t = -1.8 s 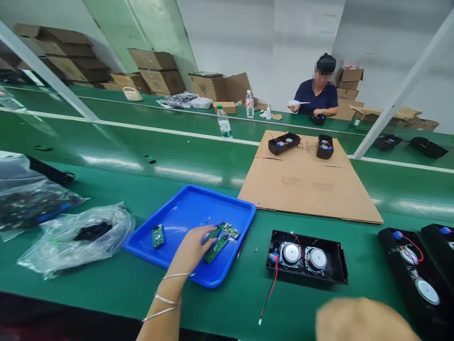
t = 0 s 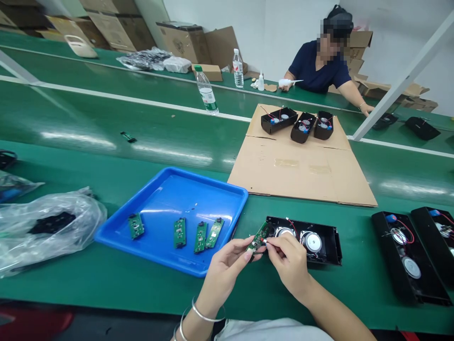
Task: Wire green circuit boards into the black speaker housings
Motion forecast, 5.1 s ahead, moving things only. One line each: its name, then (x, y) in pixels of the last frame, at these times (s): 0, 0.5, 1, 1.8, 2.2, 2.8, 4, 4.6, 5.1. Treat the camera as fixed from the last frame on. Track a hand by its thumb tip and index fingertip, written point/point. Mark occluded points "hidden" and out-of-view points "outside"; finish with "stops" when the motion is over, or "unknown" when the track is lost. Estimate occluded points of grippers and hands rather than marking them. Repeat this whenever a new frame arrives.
green circuit board: (259, 239) (260, 243) (262, 245) (262, 262) (279, 275) (284, 269) (288, 245) (289, 251) (289, 249)
left hand: (252, 251)/(254, 241) (256, 257)/(257, 242) (257, 265)/(260, 251) (264, 271)/(263, 249) (282, 286)/(282, 267) (288, 279)/(290, 261) (288, 251)/(288, 239) (289, 253)/(294, 243) (288, 252)/(296, 244)
right hand: (271, 243)/(263, 244) (271, 247)/(263, 245) (271, 248)/(264, 245) (293, 247)/(289, 249) (301, 244)/(298, 244) (303, 246)/(301, 249) (301, 242)/(294, 244) (297, 247)/(295, 254) (297, 248)/(294, 251)

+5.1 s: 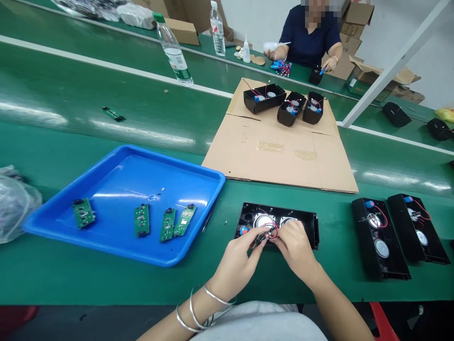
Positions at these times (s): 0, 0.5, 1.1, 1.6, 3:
green circuit board: (261, 238) (260, 239) (259, 247) (257, 246) (267, 234)
left hand: (262, 240)/(272, 232) (262, 245)/(270, 235) (263, 251)/(267, 241) (261, 251)/(265, 243) (272, 239)/(275, 231)
right hand: (272, 236)/(270, 238) (269, 232)/(269, 233) (275, 218)/(270, 216) (265, 217)/(262, 220) (280, 239)/(276, 245)

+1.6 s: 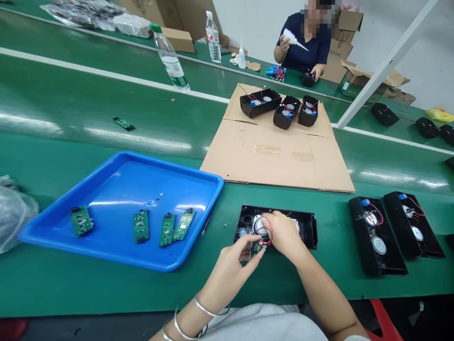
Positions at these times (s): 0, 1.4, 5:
black speaker housing: (287, 112) (287, 112) (276, 168)
green circuit board: (257, 246) (266, 234) hidden
left hand: (261, 251)/(264, 243) (271, 239)/(274, 231) (258, 184)/(249, 181)
right hand: (264, 218)/(261, 221) (279, 238)/(275, 245) (311, 235)/(306, 222)

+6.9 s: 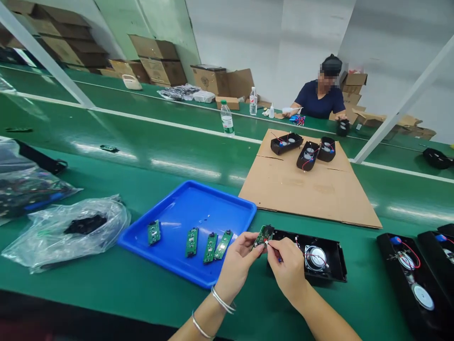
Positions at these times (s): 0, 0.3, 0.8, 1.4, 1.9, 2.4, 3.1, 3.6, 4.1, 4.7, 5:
green circuit board: (264, 236) (266, 241) (268, 247) (273, 251) (285, 279) (294, 260) (296, 251) (296, 253) (299, 259) (297, 263) (288, 256)
left hand: (266, 245)/(261, 237) (262, 250)/(263, 243) (264, 258)/(266, 251) (272, 263)/(268, 250) (290, 288)/(290, 269) (300, 270)/(298, 254) (297, 255)/(299, 244) (297, 258)/(299, 245) (297, 262)/(305, 253) (296, 265)/(307, 259) (292, 259)/(296, 254)
right hand: (272, 245)/(266, 248) (275, 246)/(267, 249) (276, 251)/(268, 253) (282, 256)/(275, 257) (313, 252)/(307, 246) (325, 262)/(323, 260) (305, 255)/(298, 257) (305, 258)/(298, 262) (303, 259)/(300, 265) (302, 260)/(296, 258) (301, 251)/(295, 251)

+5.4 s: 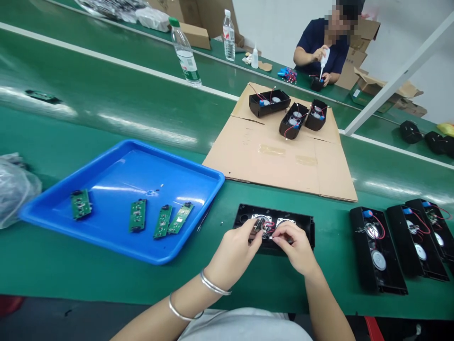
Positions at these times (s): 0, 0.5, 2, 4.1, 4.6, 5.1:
black speaker housing: (377, 250) (377, 250) (377, 250) (373, 242) (387, 237) (387, 237)
black speaker housing: (275, 228) (275, 228) (275, 228) (275, 228) (326, 242) (359, 224)
black speaker housing: (294, 120) (294, 120) (294, 120) hidden hidden (264, 257)
green circuit board: hidden hidden hidden (371, 233) (383, 221) (383, 221)
green circuit board: (259, 226) (249, 222) (261, 230) (313, 225) (317, 220) (349, 207)
left hand: (261, 232)/(264, 229) (261, 224)/(260, 222) (265, 237)/(270, 236) unknown
right hand: (274, 235)/(272, 239) (283, 232)/(276, 234) (271, 233)/(267, 228) (369, 263)/(390, 254) (304, 265)/(320, 225) (342, 218)/(373, 209)

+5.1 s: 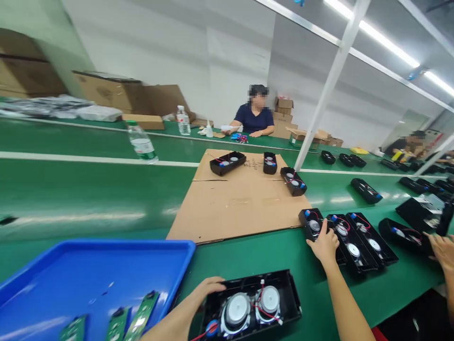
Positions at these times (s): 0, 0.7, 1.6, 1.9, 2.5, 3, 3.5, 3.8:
black speaker housing: (321, 237) (310, 235) stops
black speaker housing: (250, 305) (265, 288) stops
green circuit board: (142, 316) (142, 316) (195, 312) (199, 310) (209, 311) (241, 335) (249, 305) (244, 302)
left hand: outside/(227, 289) (133, 308)/(136, 298) (190, 306)/(204, 287) (193, 302)/(207, 287) (212, 309)/(213, 300) (241, 333)/(243, 317) (252, 309)/(254, 291) (248, 303)/(247, 285)
right hand: (311, 237)/(327, 220) (200, 324)/(182, 323) (207, 296)/(196, 302) (211, 297)/(200, 302) (214, 301)/(207, 307) (284, 284)/(283, 294) (278, 307)/(273, 317) (263, 293)/(259, 301)

